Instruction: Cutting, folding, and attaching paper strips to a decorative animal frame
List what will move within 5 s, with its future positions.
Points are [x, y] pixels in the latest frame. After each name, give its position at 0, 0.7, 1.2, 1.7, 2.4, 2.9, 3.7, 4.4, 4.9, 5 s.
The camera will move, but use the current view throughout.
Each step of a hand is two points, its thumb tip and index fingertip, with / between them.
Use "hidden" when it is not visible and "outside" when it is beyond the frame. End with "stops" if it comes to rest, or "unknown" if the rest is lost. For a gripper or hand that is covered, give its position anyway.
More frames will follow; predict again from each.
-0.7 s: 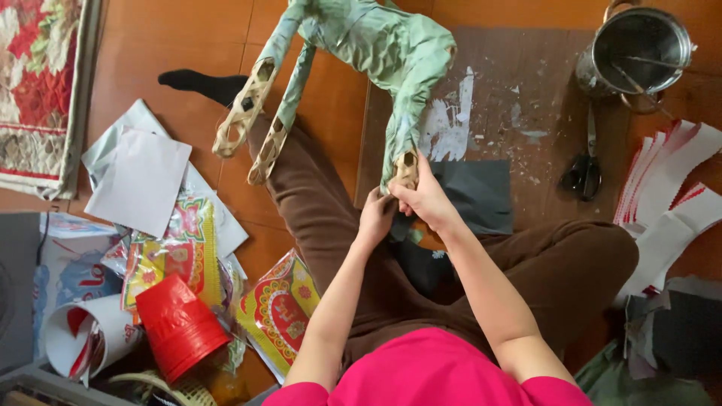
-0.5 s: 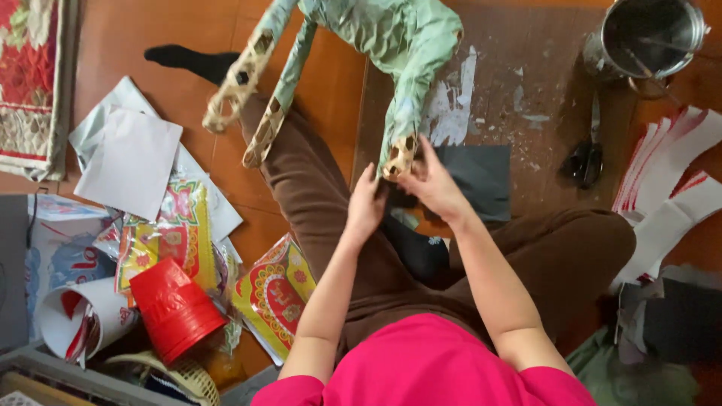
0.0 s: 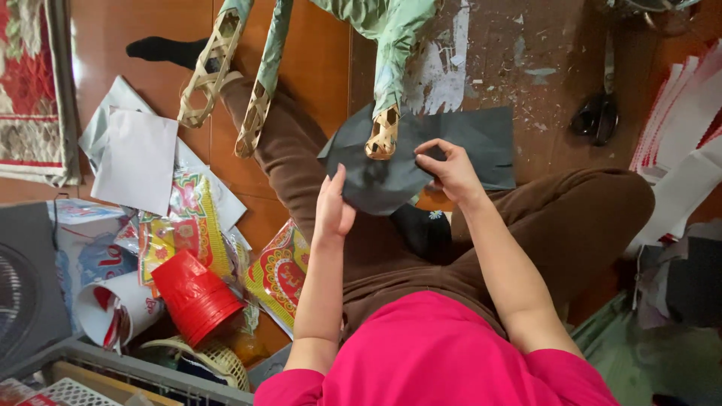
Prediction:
bamboo animal frame covered in green paper: [384, 14] [384, 14] outside outside outside [430, 18] [447, 5] [447, 25] [453, 9] [459, 5]
black paper sheet: [378, 171] [372, 143] [370, 116] [405, 88] [408, 138] [421, 150] [419, 146] [406, 143] stops
left hand: [342, 164]/[350, 159] [364, 163]/[348, 143] [389, 100]/[358, 84] [427, 70]/[404, 61] [425, 119]/[389, 92] [434, 139]/[400, 84] [433, 124]/[416, 98] [425, 115]/[414, 105] [415, 115]/[409, 108] [415, 113]/[409, 108]
right hand: [413, 159]/[417, 149] [395, 136]/[392, 137] [390, 93]/[399, 90] [427, 61]/[437, 60] [421, 124]/[427, 121] [464, 144]/[451, 134] [425, 143]/[427, 137] [403, 171]/[416, 170] [408, 153]/[424, 157] [408, 152]/[423, 156]

